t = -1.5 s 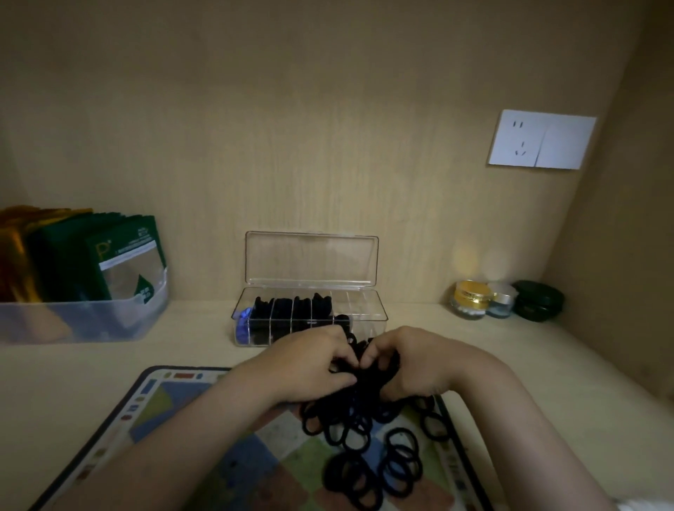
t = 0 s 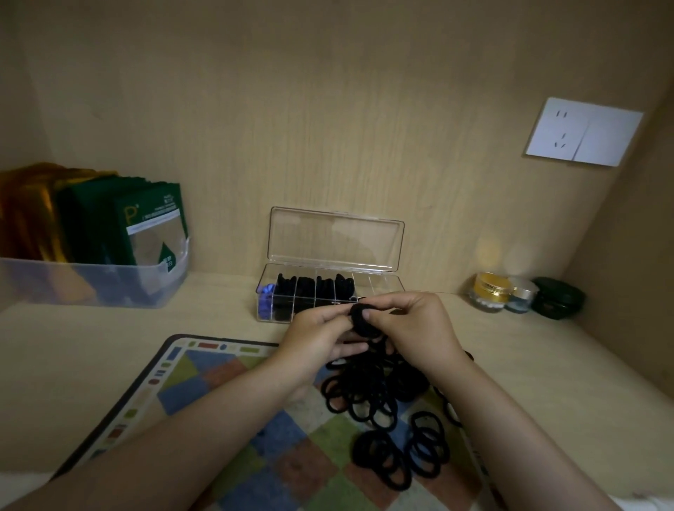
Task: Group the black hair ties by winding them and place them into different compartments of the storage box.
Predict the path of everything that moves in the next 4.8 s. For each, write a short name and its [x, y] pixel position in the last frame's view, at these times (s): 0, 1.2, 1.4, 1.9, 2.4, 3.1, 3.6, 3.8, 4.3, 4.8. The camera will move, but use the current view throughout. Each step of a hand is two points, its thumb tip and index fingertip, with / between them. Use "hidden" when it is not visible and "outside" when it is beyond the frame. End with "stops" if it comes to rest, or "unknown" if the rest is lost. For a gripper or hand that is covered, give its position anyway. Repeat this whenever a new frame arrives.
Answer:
bunch of black hair ties: [364, 319] [332, 308] [336, 308] [357, 320] [352, 323] [361, 327] [362, 327] [371, 326] [382, 282] [360, 284]
left hand: [358, 315]/[370, 310] [332, 302]/[336, 282] [333, 301]/[336, 281] [354, 313]/[362, 299] [342, 312]/[350, 301] [363, 328]/[363, 302] [361, 323]/[364, 308] [362, 317]/[376, 307] [350, 266]/[357, 259] [345, 279]/[347, 256]
right hand: [364, 313]/[359, 304] [363, 367]/[350, 354] [363, 352]/[359, 353] [366, 320]/[363, 329] [375, 321]/[376, 325] [362, 320]/[366, 323] [360, 319]/[356, 319] [371, 319]/[367, 325] [382, 275]/[381, 284] [359, 279]/[365, 285]

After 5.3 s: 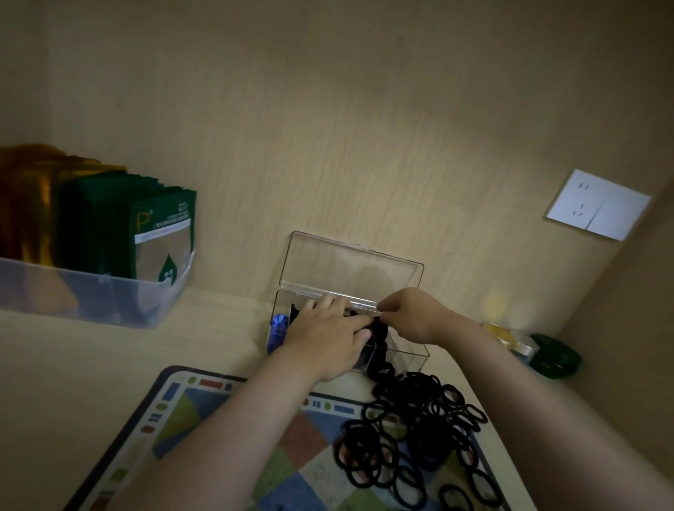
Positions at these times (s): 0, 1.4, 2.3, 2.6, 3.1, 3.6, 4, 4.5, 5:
bunch of black hair ties: hidden [416, 395] [395, 372] [377, 370] [396, 383] [394, 383] [376, 362] [393, 378] [397, 382]
left hand: [368, 323]/[374, 308] [402, 399]/[419, 372] [382, 360]/[399, 349] [365, 361]/[386, 349] [383, 372]/[394, 356] [386, 372]/[395, 355] [371, 349]/[376, 330] [385, 363]/[389, 341] [392, 377]/[395, 348]
right hand: [387, 316]/[379, 323] [425, 397]/[410, 383] [400, 369]/[394, 363] [394, 408]/[408, 404] [393, 380]/[403, 408] [388, 388]/[402, 398] [389, 430]/[369, 412] [398, 370]/[392, 365] [392, 371]/[399, 373]

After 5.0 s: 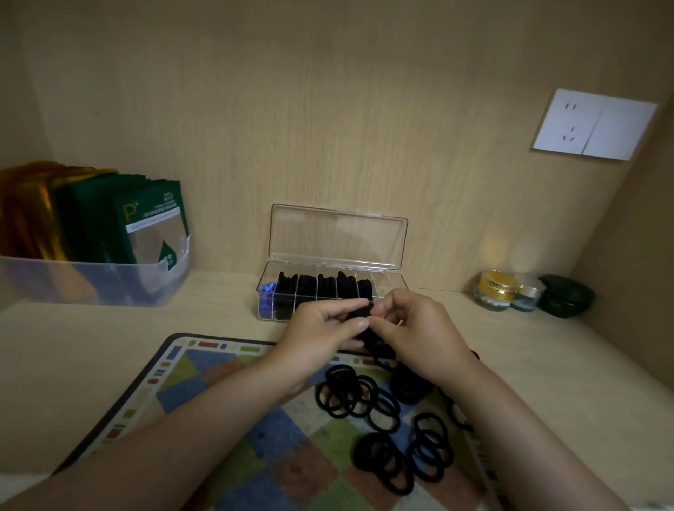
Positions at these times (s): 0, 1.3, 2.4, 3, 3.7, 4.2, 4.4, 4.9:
bunch of black hair ties: [366, 325] [369, 319] [399, 284] [383, 301] [380, 307] stops
left hand: [367, 322]/[371, 297] [356, 308]/[367, 294] [350, 295]/[360, 273] [350, 304]/[353, 272] [351, 307]/[355, 275] [351, 309]/[355, 276] [351, 309]/[356, 278] [344, 303]/[349, 287]
right hand: [367, 317]/[373, 319] [370, 309]/[369, 312] [399, 277]/[397, 285] [386, 295]/[394, 296] [400, 282]/[384, 275] [375, 289]/[374, 295] [384, 271]/[382, 278] [392, 275]/[378, 273]

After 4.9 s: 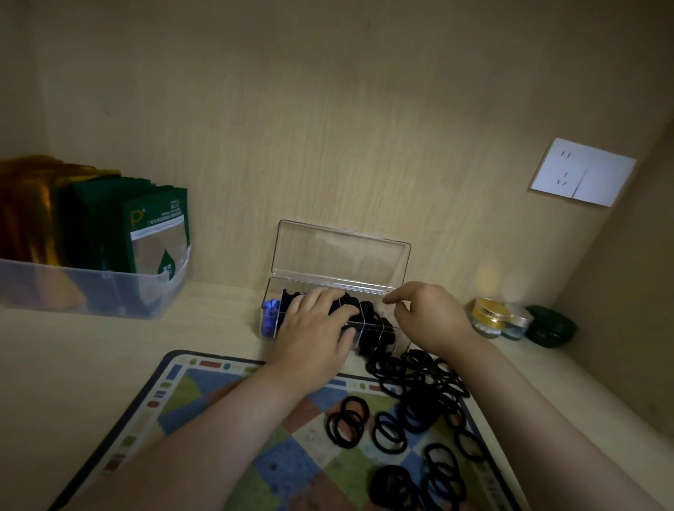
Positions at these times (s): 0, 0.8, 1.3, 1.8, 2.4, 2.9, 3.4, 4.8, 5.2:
bunch of black hair ties: hidden [382, 365] [386, 337] [377, 354] [355, 339] [362, 339] [379, 349] [346, 325] [349, 329]
left hand: [353, 326]/[357, 309] [379, 376]/[387, 346] [369, 343]/[374, 326] [377, 340]/[383, 339] [355, 330]/[366, 316] [355, 333]/[363, 315] [387, 354]/[384, 329] [345, 319]/[345, 300] [350, 323]/[353, 303]
right hand: [400, 300]/[384, 297] [383, 357]/[378, 351] [395, 329]/[390, 348] [382, 344]/[392, 365] [383, 381]/[366, 356] [387, 338]/[379, 352] [382, 351]/[383, 352] [341, 429]/[354, 406] [352, 412]/[352, 405]

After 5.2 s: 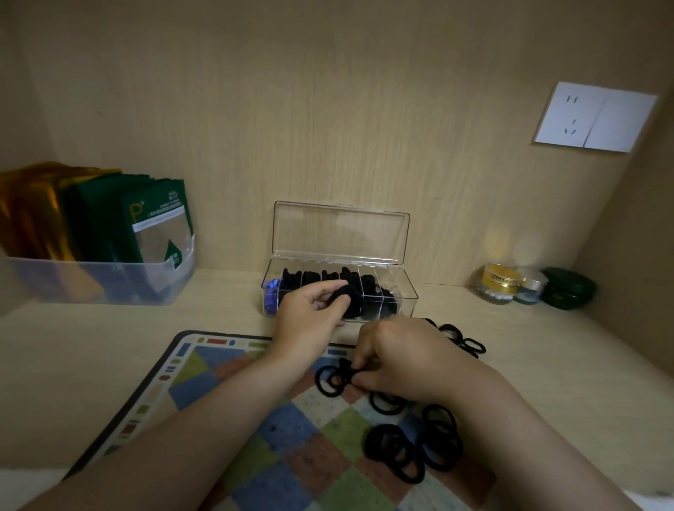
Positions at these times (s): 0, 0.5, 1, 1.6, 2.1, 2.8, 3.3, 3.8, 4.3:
bunch of black hair ties: [345, 300] [366, 315] [370, 315] [371, 321] [361, 309] [360, 308] [366, 320] [376, 318] [378, 315]
left hand: [346, 295]/[348, 275] [375, 314]/[371, 300] [367, 316]/[371, 300] [374, 313]/[378, 303] [358, 308]/[363, 288] [358, 307]/[359, 284] [370, 318]/[373, 291] [387, 322]/[382, 297] [376, 313]/[385, 295]
right hand: [349, 378]/[351, 372] [375, 309]/[373, 330] [384, 297]/[381, 320] [375, 308]/[381, 332] [374, 300]/[382, 315] [381, 380]/[370, 367] [384, 326]/[379, 331] [384, 317]/[383, 323] [376, 309]/[370, 314]

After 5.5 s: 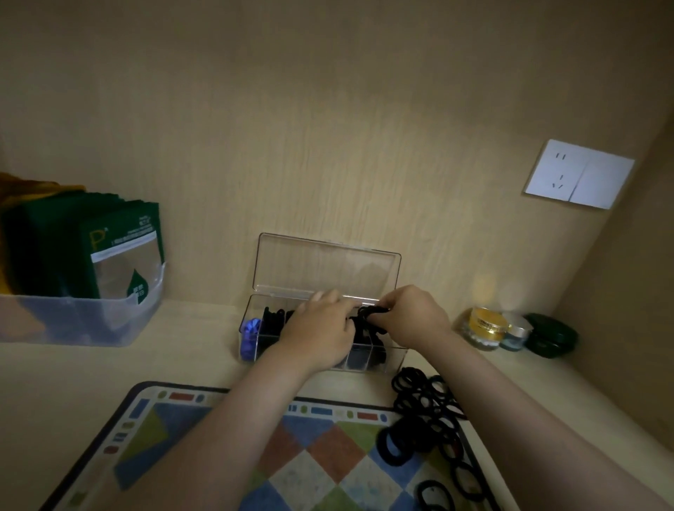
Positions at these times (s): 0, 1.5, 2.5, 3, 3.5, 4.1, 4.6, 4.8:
bunch of black hair ties: hidden hidden [438, 385] [443, 368] [469, 404] [462, 399] [391, 392] [389, 394]
small bunch of black hair ties: hidden hidden hidden [408, 377] [404, 386] [408, 383] [378, 392] [381, 392]
left hand: [351, 314]/[363, 293] [374, 332]/[374, 311] [404, 393]/[438, 379] [416, 382]/[428, 375] [415, 382]/[430, 379] [419, 377]/[434, 375] [390, 374]/[401, 372] [396, 382]/[410, 367]
right hand: [370, 314]/[373, 317] [378, 339]/[374, 348] [445, 387]/[427, 379] [444, 361]/[434, 355] [474, 399]/[450, 398] [464, 397]/[451, 395] [387, 390]/[386, 390] [385, 391]/[390, 388]

